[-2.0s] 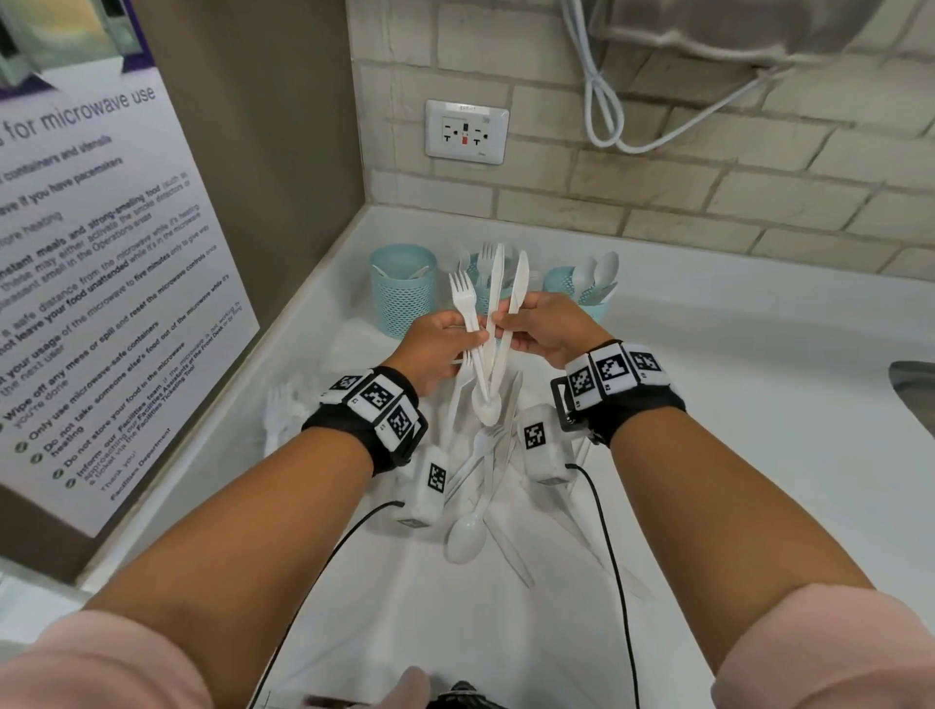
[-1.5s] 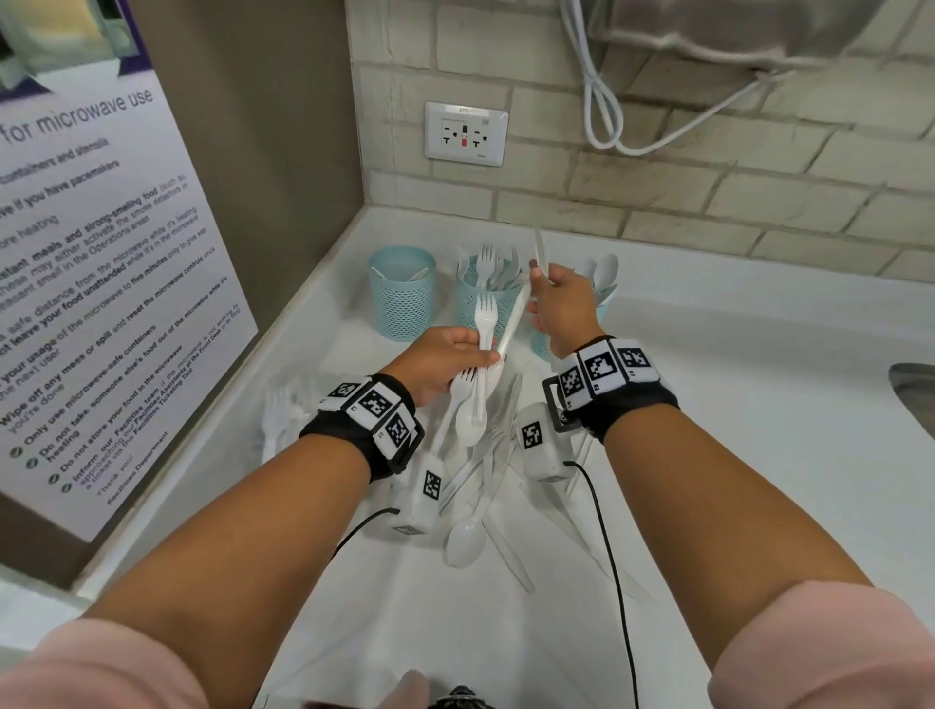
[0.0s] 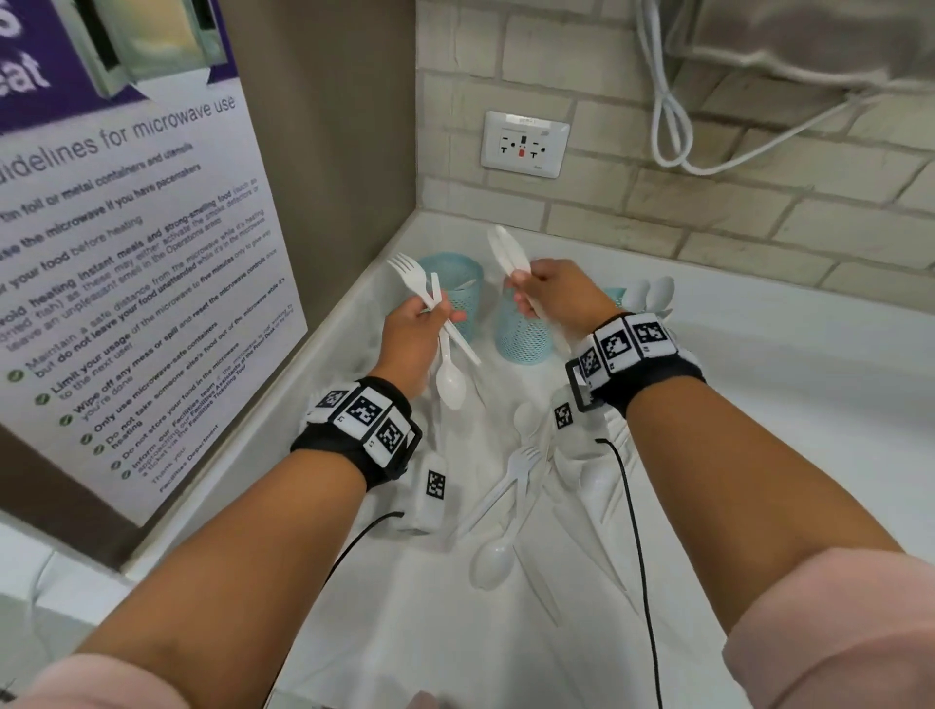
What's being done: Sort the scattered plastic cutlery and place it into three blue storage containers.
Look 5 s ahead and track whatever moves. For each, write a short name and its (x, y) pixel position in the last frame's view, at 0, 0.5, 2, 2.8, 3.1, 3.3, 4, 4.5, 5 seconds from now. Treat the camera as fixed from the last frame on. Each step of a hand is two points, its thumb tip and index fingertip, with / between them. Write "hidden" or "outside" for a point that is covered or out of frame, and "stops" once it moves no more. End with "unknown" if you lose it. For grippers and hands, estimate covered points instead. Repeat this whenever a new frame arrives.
white plastic knife: (511, 263) (493, 212) hidden hidden hidden hidden hidden hidden hidden
white plastic knife: (519, 266) (496, 208) hidden hidden hidden hidden hidden hidden hidden
white plastic fork: (431, 303) (408, 282) (468, 295) (505, 298) (520, 300) (518, 290) (576, 318) (528, 327) (542, 319)
white plastic fork: hidden hidden hidden (547, 405) (551, 414) (552, 401) (513, 292) (535, 328) (546, 318)
white plastic spoon: (446, 352) (427, 331) (523, 348) (680, 276) (643, 298) hidden hidden hidden hidden
left hand: (445, 299)/(451, 298) (423, 276)/(432, 278) (473, 288)/(484, 281) (508, 291)/(527, 296) (525, 291)/(543, 299) (519, 280)/(541, 291) (513, 300)/(527, 313) (524, 330)/(537, 333) (518, 331)/(528, 333)
right hand: (516, 274)/(506, 292) (478, 211)/(484, 215) (536, 352)/(544, 352) (744, 260)/(727, 239) (680, 295)/(670, 273) (615, 293)/(613, 290) (562, 330)/(571, 333) (533, 331)/(528, 330) (550, 290)/(555, 297)

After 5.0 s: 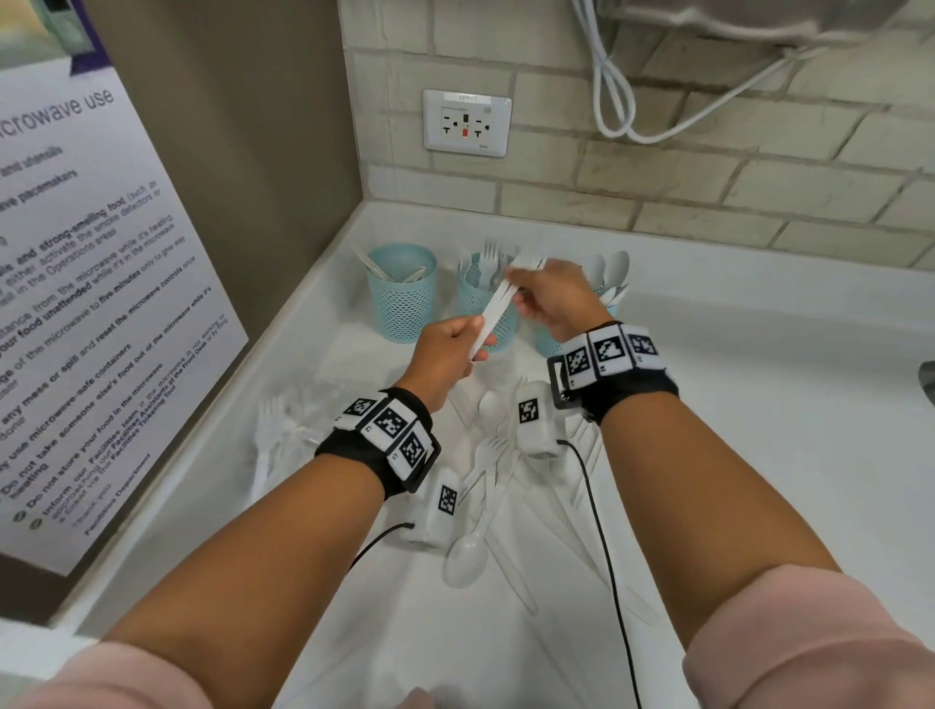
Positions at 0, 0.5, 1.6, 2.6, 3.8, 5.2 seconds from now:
white plastic fork: (500, 304) (526, 250) hidden hidden hidden hidden
white plastic fork: (504, 303) (529, 251) hidden hidden hidden hidden
white plastic knife: hidden hidden hidden hidden (513, 348) (515, 324)
white plastic knife: hidden hidden hidden hidden (479, 323) (494, 308)
white plastic knife: hidden hidden hidden hidden (476, 379) (480, 353)
white plastic spoon: hidden hidden hidden hidden (500, 348) (598, 274)
left hand: (476, 319)/(487, 320) (466, 360)/(476, 358) (449, 411)/(466, 413) (463, 438)/(464, 428) (498, 375)/(497, 362) (499, 347)/(504, 339)
right hand: (506, 274)/(511, 281) (514, 253)/(522, 251) (534, 401)/(516, 392) (573, 416)/(562, 406) (489, 346)/(500, 353) (620, 248)/(619, 256)

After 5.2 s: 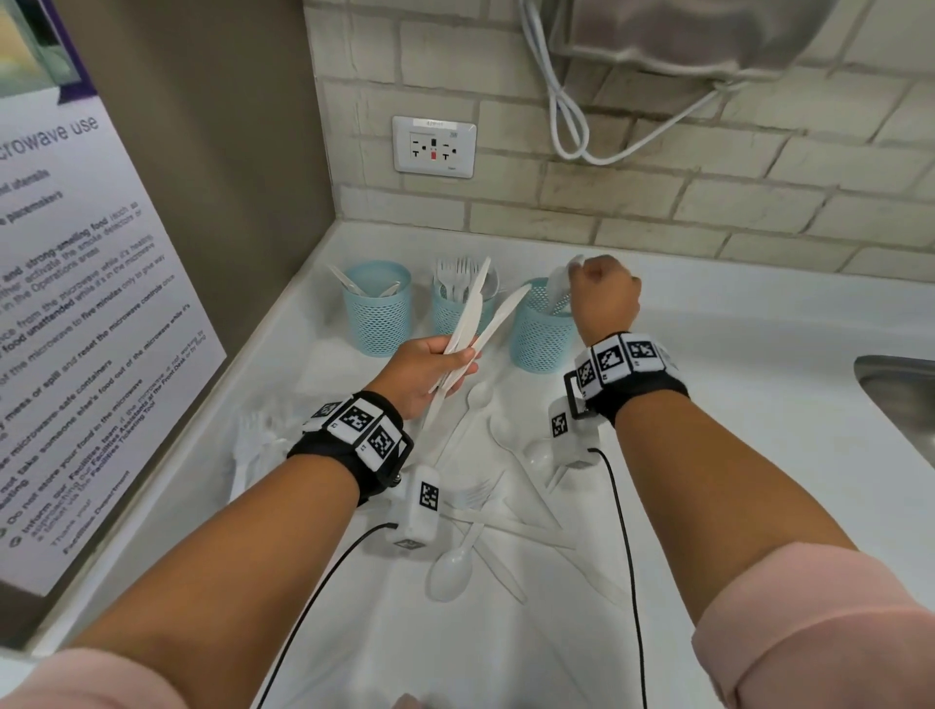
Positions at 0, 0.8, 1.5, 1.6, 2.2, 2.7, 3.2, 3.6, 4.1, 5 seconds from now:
white plastic knife: (486, 333) (481, 331) (541, 280) (518, 273) (486, 320) (517, 288) (447, 292) (444, 289) (452, 270) hidden
white plastic knife: (466, 319) (456, 321) (526, 310) (510, 288) (484, 342) (506, 286) (443, 290) (439, 288) (447, 269) hidden
white plastic knife: (454, 363) (444, 369) (467, 345) (466, 353) (477, 362) (490, 312) (439, 303) (434, 297) (443, 278) hidden
left hand: (472, 355)/(477, 348) (454, 342)/(472, 339) (461, 356)/(473, 380) (463, 363)/(472, 389) (420, 325)/(428, 320) (444, 341)/(482, 375) (412, 336)/(428, 339) (397, 317)/(415, 326) (393, 321)/(406, 325) (464, 438)/(443, 414)
right hand: (579, 260)/(580, 268) (478, 314)/(481, 325) (531, 268)/(522, 277) (509, 277)/(507, 288) (477, 338)/(472, 357) (499, 273)/(497, 272) (424, 296)/(423, 302) (417, 287)/(415, 293) (430, 264)/(432, 269) (438, 243)/(435, 235)

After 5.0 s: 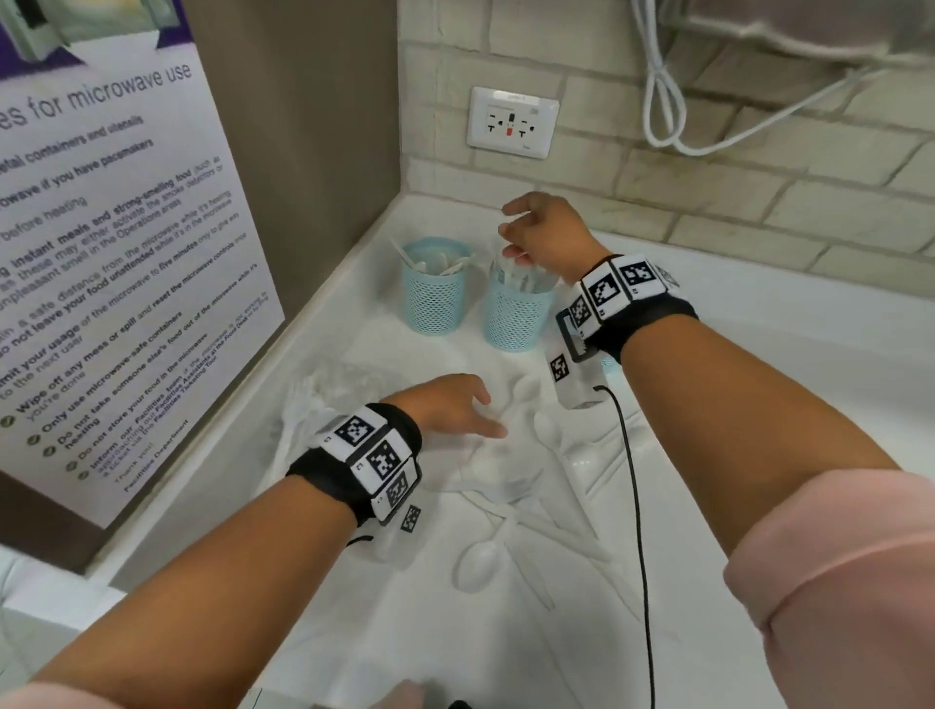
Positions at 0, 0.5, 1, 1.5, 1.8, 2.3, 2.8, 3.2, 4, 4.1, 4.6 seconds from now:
white plastic fork: (489, 487) (489, 487) (498, 441) hidden hidden hidden hidden hidden (490, 367) (491, 363) (509, 369)
white plastic knife: (541, 528) (541, 528) (541, 528) (541, 528) (541, 528) (541, 528) (541, 528) (533, 476) (500, 403) (505, 400) (526, 391)
white plastic spoon: (511, 406) (511, 406) (511, 406) (521, 392) (528, 386) hidden hidden hidden (502, 339) (500, 331) (517, 326)
white plastic spoon: hidden (590, 455) (584, 424) (612, 408) (703, 375) (548, 416) (538, 419) (533, 409) (542, 359) (545, 355) (536, 342)
white plastic spoon: (562, 465) (562, 465) (562, 465) (562, 465) (562, 465) hidden hidden hidden (564, 376) (567, 374) (552, 363)
left hand: (506, 430)/(486, 403) (454, 512)/(477, 436) (486, 455)/(473, 454) (527, 424)/(494, 407) (525, 416)/(496, 409) (525, 468)/(493, 445) (517, 474)/(466, 439) (513, 446)/(471, 456) (506, 363)/(518, 378) (507, 357)/(526, 369) (533, 363)/(545, 357)
right hand: (504, 225)/(501, 216) (620, 470)/(608, 435) (603, 434)/(600, 422) (636, 411)/(640, 415) (681, 392)/(689, 402) (536, 466)/(577, 462) (533, 459)/(569, 463) (531, 450)/(554, 452) (538, 378)/(535, 379) (536, 364)/(529, 369) (512, 358)/(508, 358)

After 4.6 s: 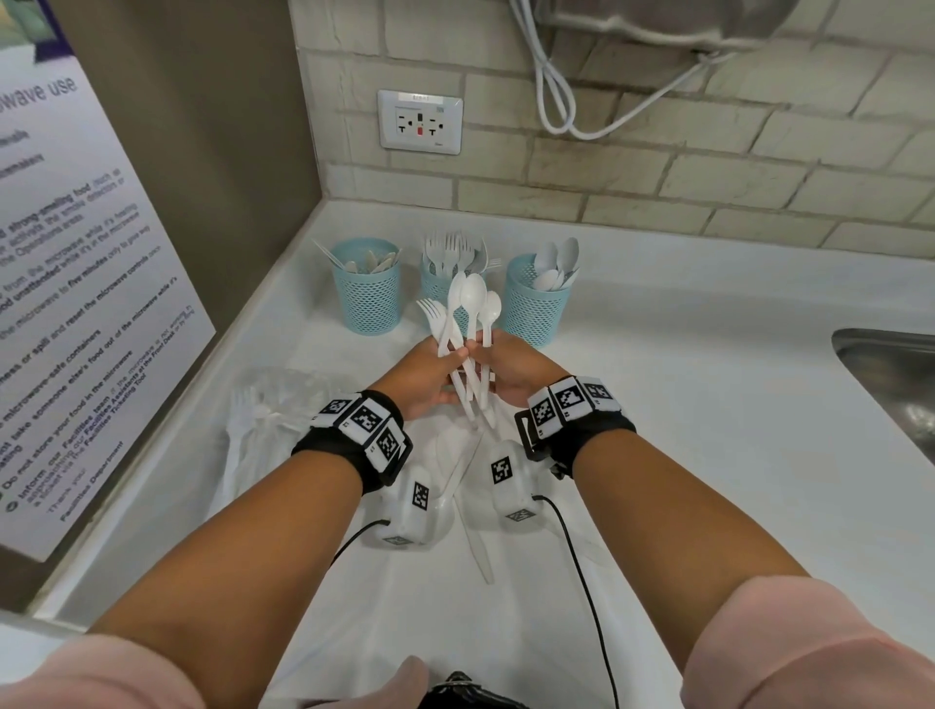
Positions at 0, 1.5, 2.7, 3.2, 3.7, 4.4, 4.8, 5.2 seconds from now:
white plastic fork: (449, 351) (428, 345) (343, 307) (363, 309) (407, 292) (508, 214) hidden hidden
white plastic knife: (470, 373) (423, 392) (378, 214) hidden hidden hidden hidden hidden
white plastic spoon: (451, 311) (441, 352) (370, 303) (387, 313) (403, 309) (424, 302) (394, 282) (397, 272)
white plastic spoon: (472, 325) (446, 356) (374, 303) (392, 312) (408, 307) (429, 301) (400, 282) (415, 277)
white plastic spoon: (486, 339) (443, 362) (385, 301) (404, 303) (429, 312) (434, 297) (420, 289) (435, 284)
left hand: (471, 344)/(483, 337) (440, 362)/(454, 352) (355, 308)/(373, 313) (377, 306)/(391, 313) (418, 301)/(427, 314) (400, 314)/(420, 309) (387, 290)/(402, 309) (414, 288)/(428, 291)
right hand: (452, 343)/(449, 344) (458, 304)/(449, 306) (423, 179)/(399, 171) (328, 246)/(368, 263) (407, 262)/(412, 269) (535, 177)/(523, 177) (475, 236)/(475, 220) (447, 228)/(461, 202)

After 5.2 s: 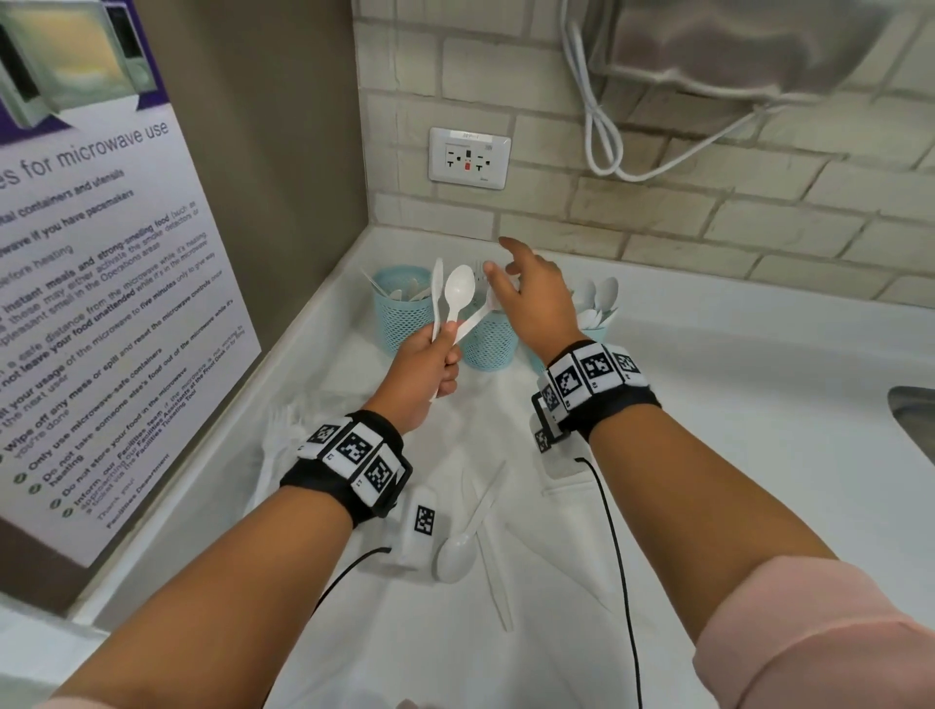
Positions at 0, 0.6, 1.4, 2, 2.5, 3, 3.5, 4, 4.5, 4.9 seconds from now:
white plastic spoon: (437, 304) (470, 330) (500, 347) (635, 269) (590, 300) hidden hidden hidden hidden hidden
white plastic spoon: (454, 310) (483, 335) (505, 345) (640, 269) (593, 300) hidden hidden hidden hidden hidden
white plastic spoon: (473, 319) (492, 350) (509, 345) (643, 271) (595, 300) hidden hidden hidden hidden hidden
white plastic spoon: (467, 534) (467, 534) (467, 534) (467, 534) (467, 534) (467, 534) (489, 516) (485, 511) (482, 506) (491, 460)
white plastic knife: (489, 560) (489, 560) (489, 560) (489, 560) (489, 560) (489, 560) (492, 533) (494, 507) (497, 482) (499, 451)
white plastic knife: (561, 564) (561, 564) (561, 564) (561, 564) (561, 564) (561, 564) (561, 564) (552, 529) (542, 494) (513, 455)
white plastic spoon: (577, 487) (577, 487) (577, 487) (577, 487) (577, 487) (586, 492) (594, 498) (559, 524) (540, 491) (528, 482)
left hand: (452, 321)/(466, 325) (483, 340)/(502, 347) (493, 346)/(524, 378) (499, 377)/(508, 396) (487, 414)/(484, 423) (508, 516)/(461, 493) (498, 526)/(481, 513) (496, 496)/(499, 471) (493, 484)/(499, 495) (506, 440)/(517, 441)
right hand: (489, 264)/(504, 238) (515, 284)/(499, 292) (505, 300)/(507, 289) (665, 234)/(681, 225) (588, 293)/(586, 292) (580, 448)/(577, 428) (598, 513)/(618, 502) (561, 585)/(595, 543) (555, 519)/(561, 508) (511, 452)/(509, 448)

